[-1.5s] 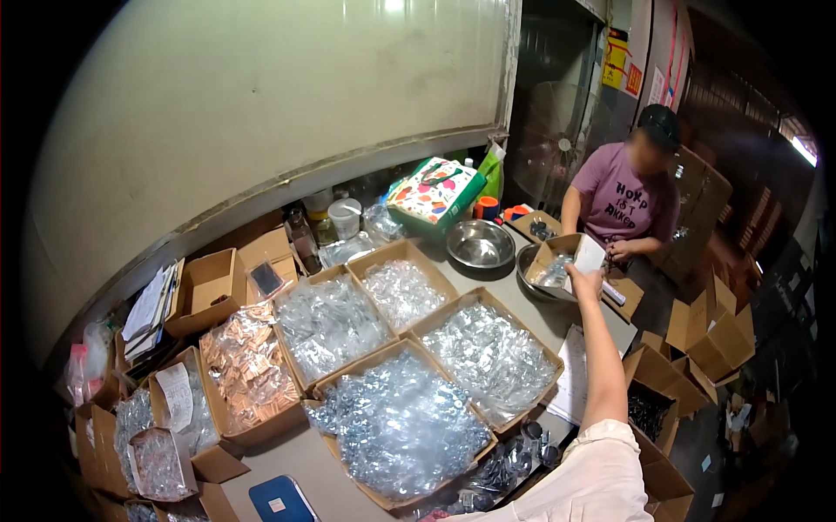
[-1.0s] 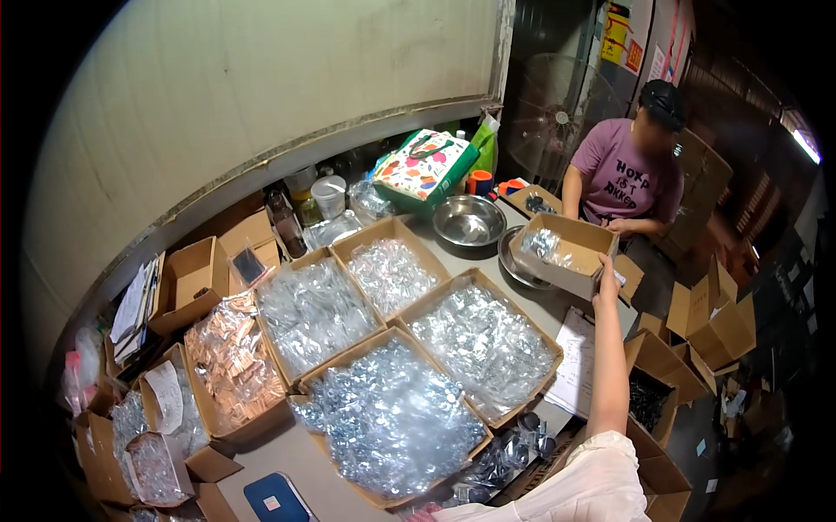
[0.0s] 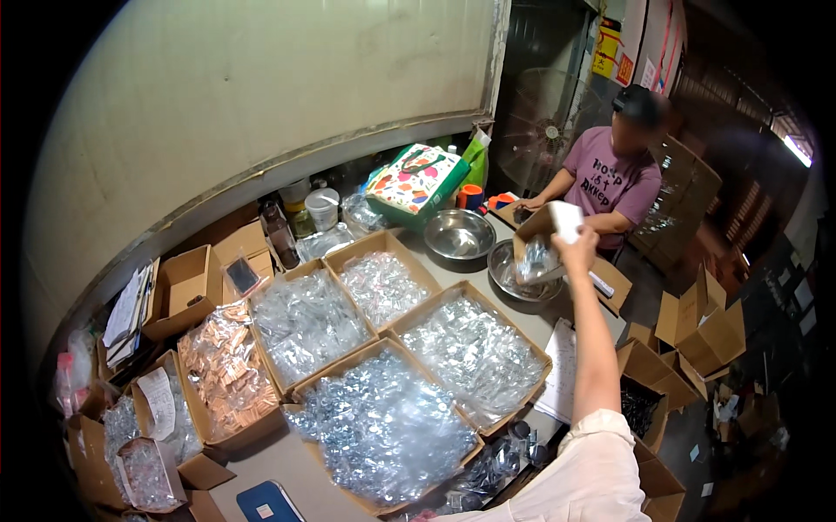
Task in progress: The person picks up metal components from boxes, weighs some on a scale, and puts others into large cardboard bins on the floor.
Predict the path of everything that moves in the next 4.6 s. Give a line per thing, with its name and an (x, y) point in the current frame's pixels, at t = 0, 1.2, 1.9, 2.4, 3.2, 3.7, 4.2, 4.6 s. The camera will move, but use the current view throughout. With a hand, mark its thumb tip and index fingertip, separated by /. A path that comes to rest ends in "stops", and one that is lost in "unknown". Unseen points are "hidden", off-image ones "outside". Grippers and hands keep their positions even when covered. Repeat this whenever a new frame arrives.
small cardboard tray: (546, 243) (254, 505) stops
bunch of bagged metal parts: (534, 261) (555, 356) hidden hidden hidden hidden hidden hidden
small bag of white parts: hidden hidden hidden hidden (77, 440) (98, 442) (266, 511) (266, 511)
right hand: (555, 238)/(581, 229) (347, 449)/(362, 411) (297, 481)/(310, 462) (468, 408)/(470, 404) (490, 411)/(494, 398) (461, 427)/(464, 412) (433, 444)/(437, 430) (432, 445)/(436, 430)

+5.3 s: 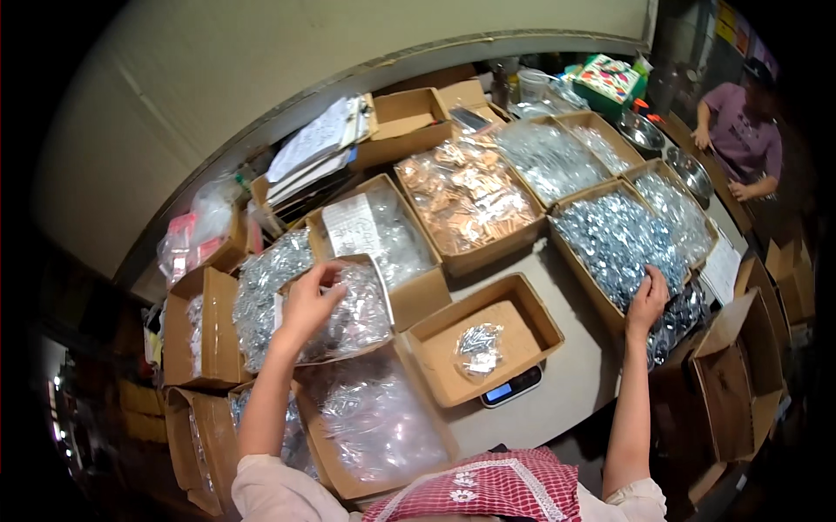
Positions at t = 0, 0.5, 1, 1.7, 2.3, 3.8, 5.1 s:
small clear bag of fasteners: hidden (323, 295) (391, 282) (466, 355) hidden hidden hidden
small clear bag of silver parts: hidden hidden hidden (366, 240) (478, 341) hidden hidden
small bag of copper-colored parts: hidden hidden hidden hidden (463, 192) (507, 316) (507, 316)
small bag of tiny silver parts: hidden hidden hidden hidden hidden (590, 132) (489, 336)
left hand: (350, 291)/(340, 272) (324, 287)/(327, 283) (390, 262)/(401, 261) (364, 237)/(357, 231) (458, 327)/(453, 320) (484, 327)/(475, 310) (464, 339)/(461, 335)
right hand: (650, 279)/(649, 268) (649, 280)/(648, 269) (647, 276)/(647, 266) (646, 191)/(638, 182) (472, 193)/(473, 181) (587, 147)/(582, 139) (656, 202)/(658, 193)

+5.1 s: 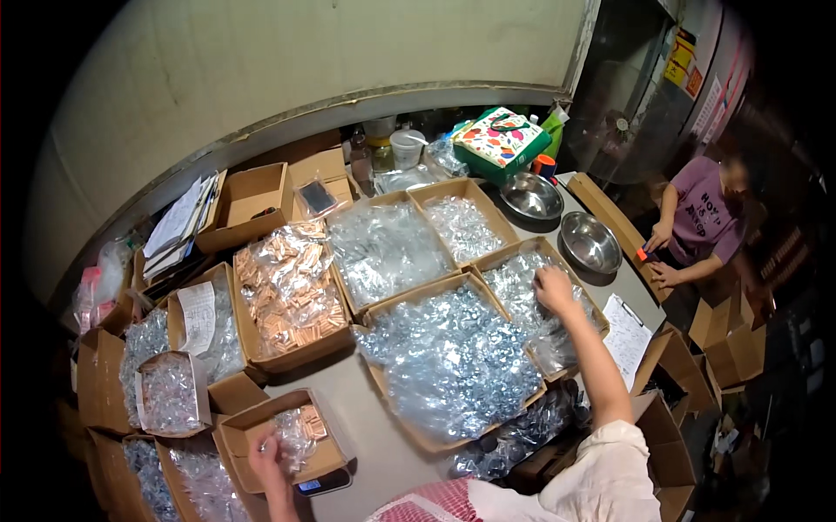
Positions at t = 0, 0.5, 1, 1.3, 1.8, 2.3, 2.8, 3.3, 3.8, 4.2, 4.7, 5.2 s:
small bag of silver hardware: (537, 281) (545, 290) (362, 421) (298, 442) (280, 444) hidden hidden hidden hidden hidden hidden hidden
small bag of bluish metal parts: hidden hidden hidden hidden (384, 412) (217, 493) (207, 496) (207, 496) hidden hidden hidden hidden
clear zip bag of small parts: hidden hidden hidden hidden hidden (200, 456) (235, 485) (224, 501) (286, 454) (256, 454) hidden hidden
small bag of metal plates: hidden hidden hidden hidden hidden hidden hidden hidden hidden (162, 464) (193, 477) (233, 491)
left hand: (271, 437)/(272, 432) (279, 438)/(274, 428) (333, 409)/(347, 387) (288, 432)/(288, 420) (244, 459)/(227, 441) (196, 449)/(201, 453) (237, 489)/(232, 483) (207, 493)/(212, 493) (161, 479)/(148, 468) (158, 474)/(152, 470) (164, 494)/(168, 492) (175, 505)/(185, 499)
right hand: (533, 285)/(538, 274) (533, 289)/(547, 286) (464, 368)/(447, 323) (507, 356)/(514, 330) (427, 382)/(428, 377) (263, 468)/(252, 466) (261, 457)/(259, 446) (230, 507)/(231, 496) (305, 461)/(283, 448) (277, 470)/(265, 468) (209, 500)/(205, 488) (208, 506)/(203, 494)

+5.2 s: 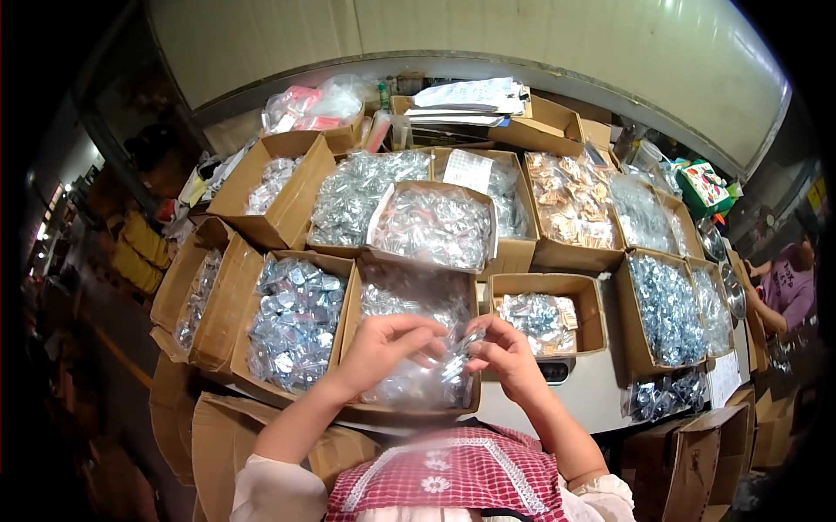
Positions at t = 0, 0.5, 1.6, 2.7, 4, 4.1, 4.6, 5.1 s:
small bag of metal plates: (460, 350) (534, 307) (533, 310) (533, 310) hidden hidden hidden hidden
small bag of metal brackets: hidden (187, 289) (350, 312) hidden hidden hidden hidden hidden
left hand: (428, 334)/(443, 332) (174, 275)/(168, 267) (339, 284)/(359, 279) outside/(277, 516) outside outside (228, 448)/(220, 442) (283, 438)/(270, 423)
right hand: (473, 348)/(468, 333) (552, 332)/(560, 310) (587, 391)/(584, 391) (582, 397)/(577, 397) (322, 464)/(327, 457) (336, 450)/(341, 444) (407, 469)/(396, 445) (417, 477)/(399, 448)

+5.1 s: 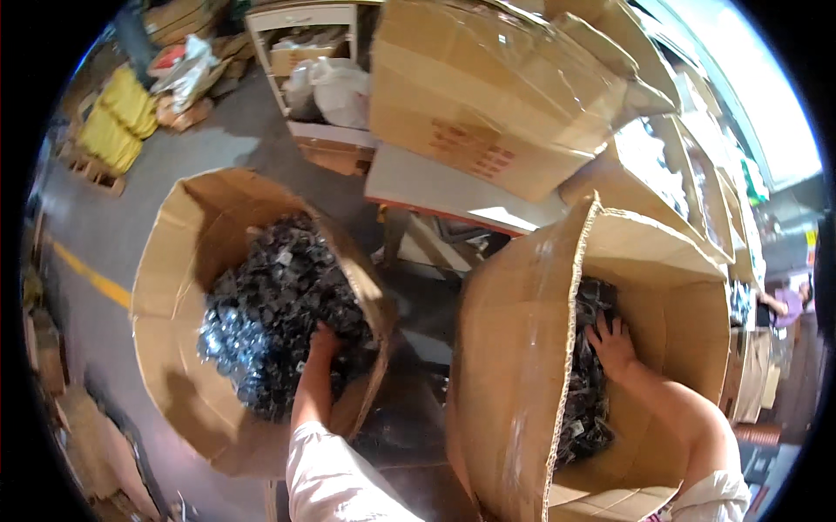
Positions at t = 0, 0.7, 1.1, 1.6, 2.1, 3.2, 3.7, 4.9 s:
small bag of black parts: (323, 333) (303, 378) (731, 485) (737, 448) (721, 406) hidden (696, 418) (733, 322)
small bag of black parts: hidden (579, 394) (730, 489) hidden hidden hidden hidden hidden
left hand: (347, 343)/(321, 323) (297, 405)/(310, 344) unknown
right hand: (605, 359)/(589, 326) (591, 408)/(576, 364) (715, 515)/(762, 472) (731, 419)/(737, 405) (639, 456)/(637, 453) (605, 435)/(605, 429) (673, 447)/(673, 442) (738, 307)/(741, 298)

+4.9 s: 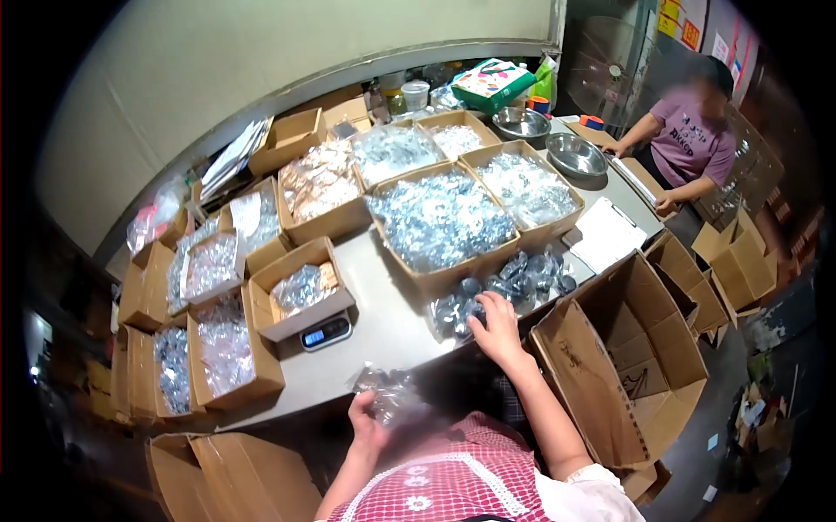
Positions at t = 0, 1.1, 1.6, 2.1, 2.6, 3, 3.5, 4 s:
small bag of black parts: (385, 394) (504, 169) (564, 118) (587, 153) (587, 153) hidden hidden hidden
clear bag of round black feet: (468, 313) (539, 212) (566, 139) hidden hidden hidden hidden hidden
black hex keys: hidden hidden hidden hidden (592, 357) (673, 319) (662, 270) (643, 242)
left hand: (369, 392)/(389, 375) (479, 144)/(513, 156) (564, 109)/(572, 115) (560, 145)/(564, 145) (601, 214)/(607, 219) (631, 278)/(636, 283) (661, 281)/(665, 282) (636, 253)/(640, 261)
right hand: (471, 321)/(480, 298) (626, 284)/(619, 290) (554, 394)/(554, 389) (559, 388)/(560, 385) (590, 373)/(593, 369) (676, 326)/(673, 340) (664, 240)/(657, 240) (636, 309)/(643, 315)

